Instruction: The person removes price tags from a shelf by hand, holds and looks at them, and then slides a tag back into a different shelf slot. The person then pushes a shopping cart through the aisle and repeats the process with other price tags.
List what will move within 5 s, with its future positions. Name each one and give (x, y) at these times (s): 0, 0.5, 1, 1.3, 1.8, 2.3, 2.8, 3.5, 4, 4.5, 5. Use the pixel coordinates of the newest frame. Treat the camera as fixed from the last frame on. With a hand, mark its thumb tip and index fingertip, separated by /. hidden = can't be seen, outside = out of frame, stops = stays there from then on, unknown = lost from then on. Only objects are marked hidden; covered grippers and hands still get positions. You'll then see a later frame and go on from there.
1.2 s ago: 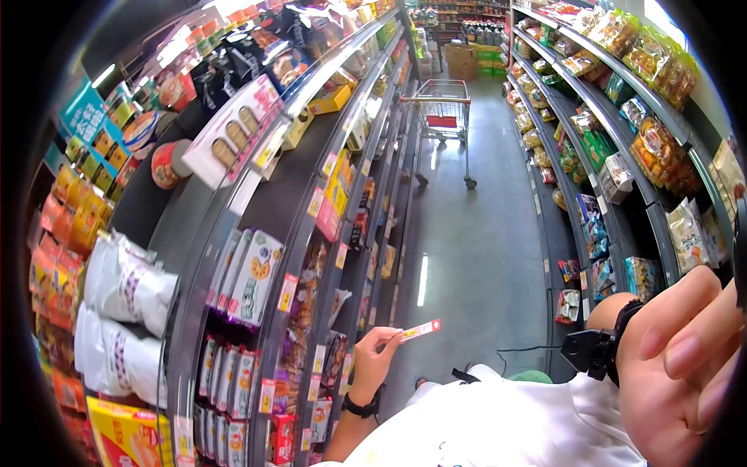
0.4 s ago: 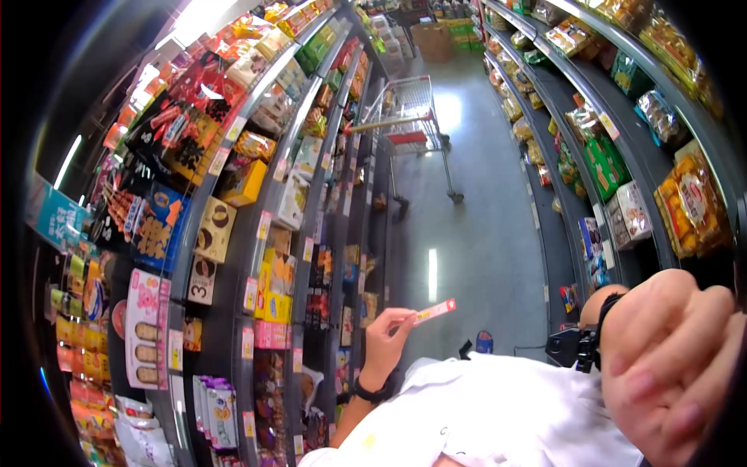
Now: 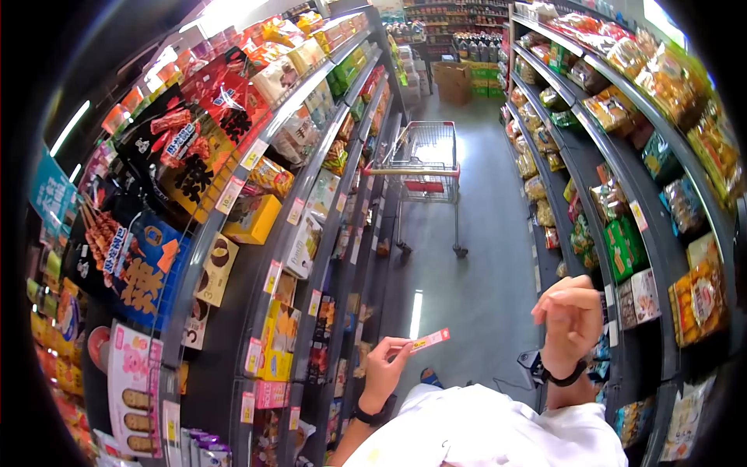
red and white price tag: (428, 341) (402, 244) (418, 143) (392, 133) (361, 111) (348, 124) (354, 117) (347, 99) (340, 103) (333, 61) (327, 59)
metal shopping cart with red trim: (425, 161) (425, 161) (421, 147) (420, 155) (426, 151) (434, 142) (442, 129) (446, 107) stops
left hand: (411, 346)/(409, 343) (386, 249)/(386, 251) (407, 147)/(406, 149) (382, 136)/(382, 140) (350, 114)/(352, 117) (338, 127)/(340, 130) (349, 120)/(349, 123) (344, 101)/(343, 104) (336, 106)/(333, 109) (331, 63)/(330, 63) (325, 61)/(324, 59)
right hand: (547, 304)/(552, 299) (480, 192)/(477, 188) (452, 155)/(450, 148) (430, 175)/(433, 164) (434, 173)/(444, 171) (440, 157)/(446, 157) (447, 140)/(450, 140) (338, 66)/(335, 58) (335, 67)/(333, 60) (340, 66)/(335, 60) (342, 67)/(337, 60)

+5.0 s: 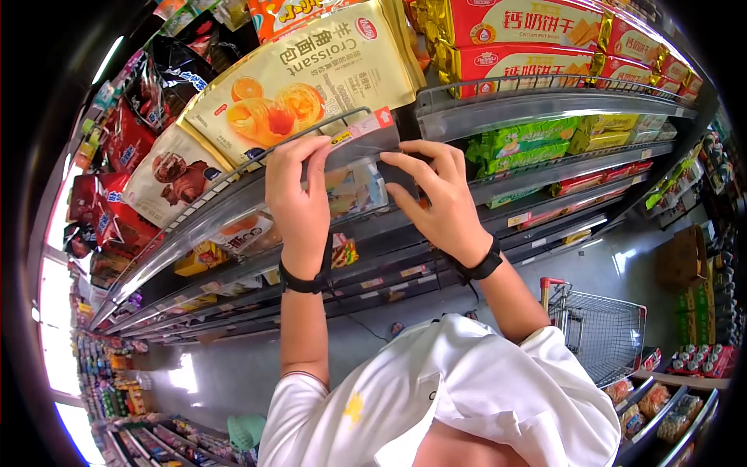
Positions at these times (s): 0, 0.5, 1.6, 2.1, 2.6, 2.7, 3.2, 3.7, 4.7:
red and white price tag: (361, 128) (359, 154) (340, 159) stops
metal shopping cart with red trim: (599, 333) (599, 333) (599, 333) (599, 333) (599, 333) (599, 333) (581, 343) (581, 358) (535, 377)
left hand: (323, 147)/(320, 140) (330, 168)/(324, 151) (334, 193)/(321, 161) (344, 256)/(342, 246) (347, 307)/(349, 294) (349, 307)/(352, 294) (395, 361)/(405, 354) (468, 462)/(480, 454) (470, 415)/(461, 407)
right hand: (398, 189)/(389, 157) (389, 179)/(386, 150) (386, 182)/(388, 142) (404, 219)/(390, 206) (488, 309)/(502, 291) (495, 326)/(512, 310) (516, 396)/(537, 387) (519, 413)/(523, 410) (502, 420)/(511, 421)

